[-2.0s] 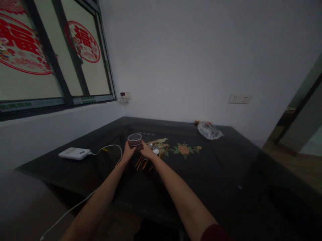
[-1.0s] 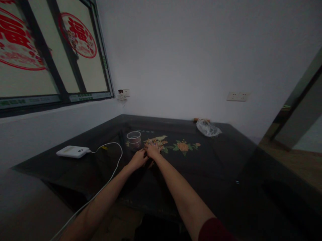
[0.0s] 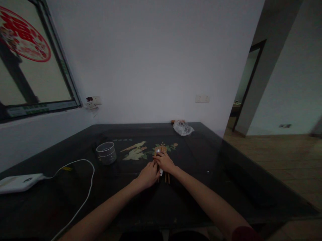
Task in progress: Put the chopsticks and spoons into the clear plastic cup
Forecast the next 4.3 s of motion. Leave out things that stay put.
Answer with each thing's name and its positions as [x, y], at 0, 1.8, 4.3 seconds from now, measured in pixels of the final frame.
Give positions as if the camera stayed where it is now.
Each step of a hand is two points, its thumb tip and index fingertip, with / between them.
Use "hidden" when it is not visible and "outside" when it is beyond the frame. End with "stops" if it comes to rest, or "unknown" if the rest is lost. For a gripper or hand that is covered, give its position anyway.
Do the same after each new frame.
clear plastic cup: [107, 153] [107, 153] [147, 153]
white ceramic spoon: [161, 171] [183, 172] [181, 168]
pair of brown wooden chopsticks: [169, 174] [191, 178] [184, 167]
pair of light wooden chopsticks: hidden [173, 168] [174, 174]
wooden chopsticks: [166, 174] [180, 174] [180, 176]
shiny metal spoon: [158, 153] [174, 154] [175, 155]
left hand: [161, 170]/[162, 163] [174, 168]/[174, 161] [140, 154]/[142, 150]
right hand: [156, 159]/[152, 157] [176, 158]/[172, 152] [148, 164]/[150, 148]

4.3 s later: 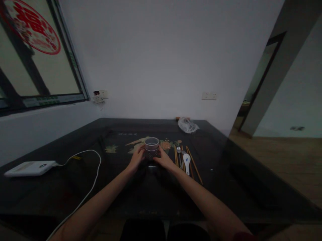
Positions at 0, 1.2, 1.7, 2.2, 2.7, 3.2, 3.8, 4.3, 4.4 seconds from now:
clear plastic cup: [152, 149] [166, 152] [165, 154] stops
left hand: [145, 149]/[147, 145] [163, 160]/[162, 148] [162, 161]/[163, 150] [160, 161]/[162, 148] [151, 147]/[155, 142] [182, 186]/[187, 188] [185, 184]/[190, 183] [185, 183]/[191, 179] [185, 183]/[191, 179]
right hand: [152, 159]/[155, 143] [168, 158]/[170, 149] [167, 162]/[169, 150] unknown

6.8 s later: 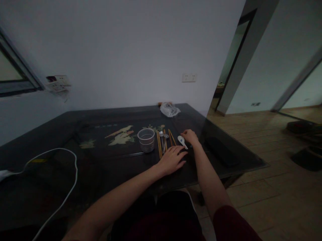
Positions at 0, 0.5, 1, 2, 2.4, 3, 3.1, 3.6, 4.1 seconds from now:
pair of brown wooden chopsticks: [173, 139] [173, 139] [167, 145] [168, 147] [163, 142] [148, 138] [147, 136] [146, 130] [141, 132]
left hand: [185, 162]/[188, 154] [169, 156]/[172, 153] [167, 158]/[170, 155] [167, 159]/[170, 155] [167, 154]/[169, 148] [166, 150]/[166, 149] [165, 150]/[165, 149] [157, 150]/[156, 148] [157, 149]/[157, 145]
right hand: [181, 134]/[183, 135] [180, 131]/[181, 132] [169, 137]/[170, 134] [172, 140]/[171, 134] [168, 138]/[169, 133] [160, 137]/[160, 129] [160, 136]/[159, 131] [156, 134]/[154, 133] [152, 136]/[151, 135]

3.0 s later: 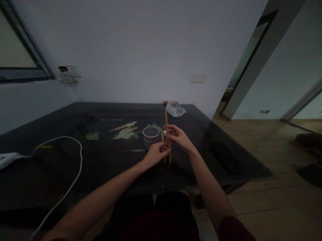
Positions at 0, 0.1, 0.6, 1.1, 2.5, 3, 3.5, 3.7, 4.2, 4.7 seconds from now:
pair of brown wooden chopsticks: [168, 136] [168, 134] [166, 129] [162, 130] [160, 131] [157, 130] [157, 130] [157, 131] [160, 123] [153, 111]
left hand: [171, 149]/[170, 149] [170, 149]/[169, 148] [161, 148]/[160, 147] [161, 148]/[162, 144] [154, 143]/[144, 126] [155, 144]/[150, 131] stops
right hand: [166, 136]/[166, 128] [166, 135]/[165, 129] [162, 132]/[161, 131] [159, 134]/[157, 133] [163, 132]/[160, 130] [160, 129]/[160, 131] [160, 131]/[160, 131] [161, 131]/[160, 130] [167, 121]/[167, 118] [158, 109]/[158, 109]

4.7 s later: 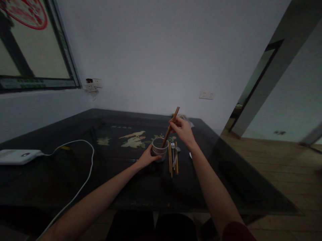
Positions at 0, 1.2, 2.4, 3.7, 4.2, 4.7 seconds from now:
pair of brown wooden chopsticks: [171, 127] [161, 134] stops
right hand: [170, 123]/[169, 123] [159, 131]/[159, 132] [161, 132]/[160, 130] stops

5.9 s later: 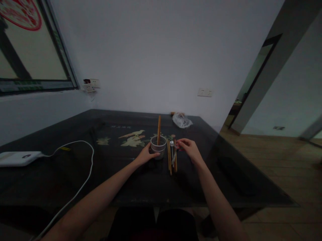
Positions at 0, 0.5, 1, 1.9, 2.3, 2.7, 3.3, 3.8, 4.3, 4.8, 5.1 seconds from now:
pair of light wooden chopsticks: [169, 157] [169, 157] [169, 157] [170, 157] [168, 156] [168, 152] [168, 151] [178, 146] [176, 141] [171, 145] [171, 146]
left hand: [160, 154]/[157, 143] [160, 154]/[157, 143] [147, 141]/[147, 137] [168, 167]/[168, 160] [169, 166]/[165, 161] [169, 164]/[165, 162] [169, 164]/[165, 163] [175, 162]/[171, 162] [175, 159]/[169, 163] [169, 140]/[168, 135] [174, 140]/[172, 138]
right hand: [177, 141]/[176, 143] [175, 147]/[175, 150] [175, 150]/[173, 151] [172, 154]/[172, 156] [171, 155]/[170, 158] [172, 155]/[171, 157] [172, 155]/[171, 156] [175, 145]/[174, 149] [174, 145]/[173, 148] [168, 151]/[170, 156] [168, 153]/[170, 157]

